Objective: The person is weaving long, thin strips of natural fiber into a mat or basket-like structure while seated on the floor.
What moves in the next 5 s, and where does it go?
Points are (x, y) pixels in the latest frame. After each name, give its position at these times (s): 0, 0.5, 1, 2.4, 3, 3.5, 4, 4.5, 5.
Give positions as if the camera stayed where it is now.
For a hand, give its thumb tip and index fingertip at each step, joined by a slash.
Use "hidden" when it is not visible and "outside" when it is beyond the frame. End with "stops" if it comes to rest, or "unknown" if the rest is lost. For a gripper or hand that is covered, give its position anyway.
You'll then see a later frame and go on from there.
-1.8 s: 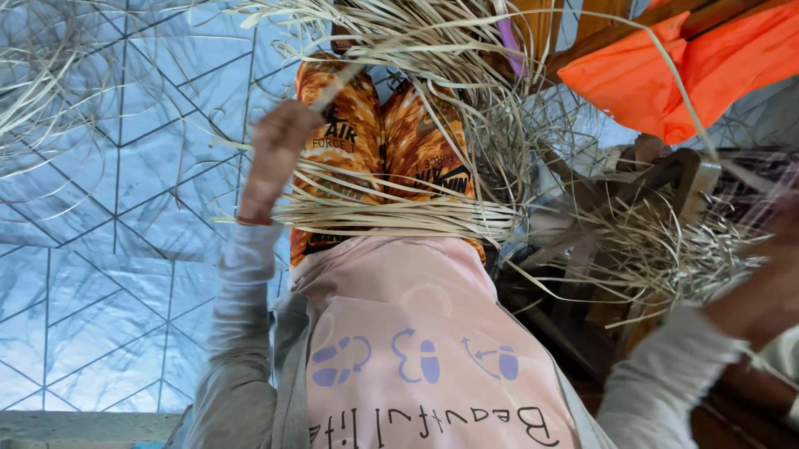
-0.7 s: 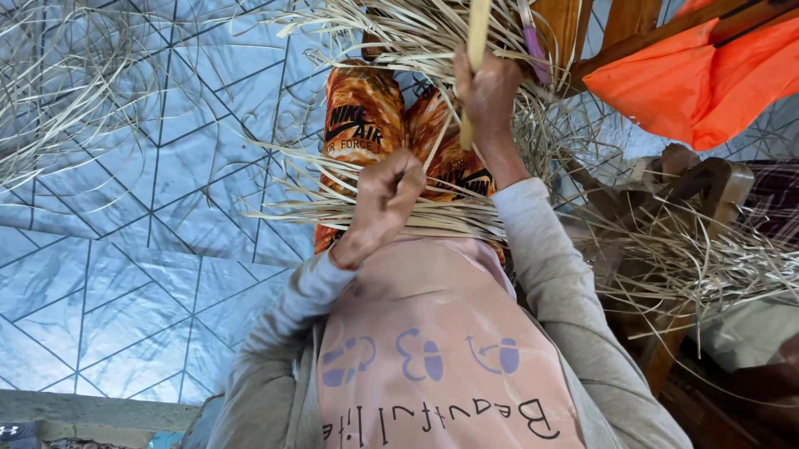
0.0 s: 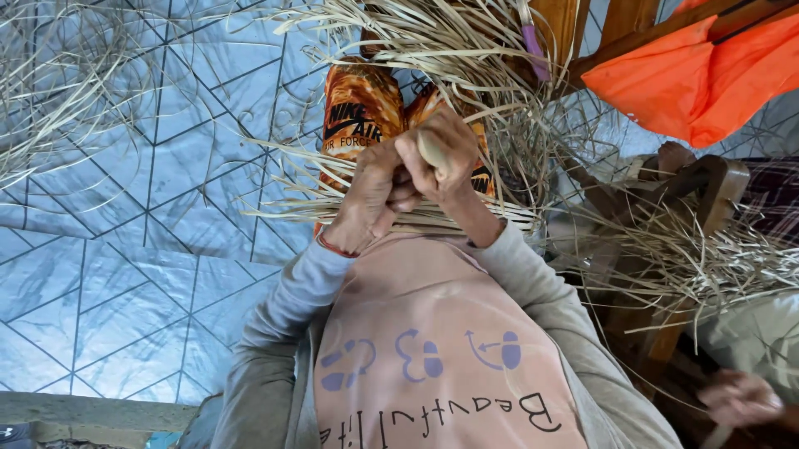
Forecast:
flat bamboo stick: (436, 152) (462, 60) (555, 61) (464, 75) (506, 62) (554, 71) (465, 86) (577, 74) (441, 101)
long pale fiber strip: (468, 117) (407, 129) (390, 114) (295, 118) (427, 119) (400, 93) (424, 124) (413, 150) (416, 127)
left hand: (414, 147)/(408, 165) (388, 149)/(379, 172) (325, 188)/(329, 193) (420, 110)/(422, 87) (371, 148)/(373, 168) (328, 119)/(333, 138) (418, 124)/(413, 145) (264, 146)/(246, 168) (412, 143)/(425, 144)
right hand: (404, 134)/(408, 145) (441, 45)/(443, 73) (532, 52)/(533, 74) (440, 66)/(453, 103) (491, 41)/(495, 67) (534, 63)/(544, 92) (427, 82)/(433, 116) (558, 58)/(550, 72) (416, 111)/(425, 131)

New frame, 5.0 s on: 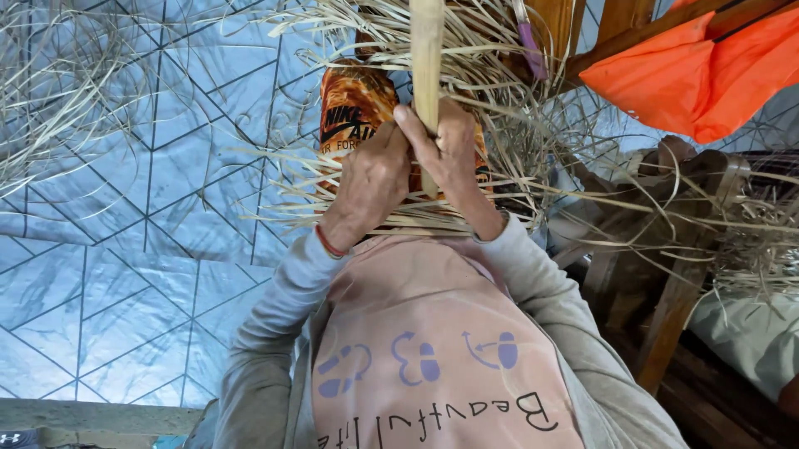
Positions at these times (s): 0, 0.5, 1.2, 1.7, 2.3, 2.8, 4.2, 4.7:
flat bamboo stick: (427, 97) (485, 92) (497, 136) (503, 131) (520, 128) (503, 130) (573, 112) (490, 179)
long pale fiber strip: (402, 125) (440, 142) (424, 125) hidden hidden hidden hidden hidden
long pale fiber strip: hidden hidden hidden (392, 177) (391, 162) (398, 103) (391, 141) (435, 170)
left hand: (399, 141)/(412, 141) (406, 184)/(401, 187) (387, 145)/(366, 132) (463, 184)/(453, 188) (343, 182)/(353, 183) (470, 142)/(469, 133) (146, 146)/(145, 181) (440, 142)/(450, 149)
right hand: (402, 109)/(413, 129) (464, 78)/(465, 106) (493, 132)/(499, 143) (493, 129)/(496, 148) (505, 123)/(503, 148) (482, 129)/(496, 162) (559, 108)/(568, 125) (447, 142)/(436, 139)

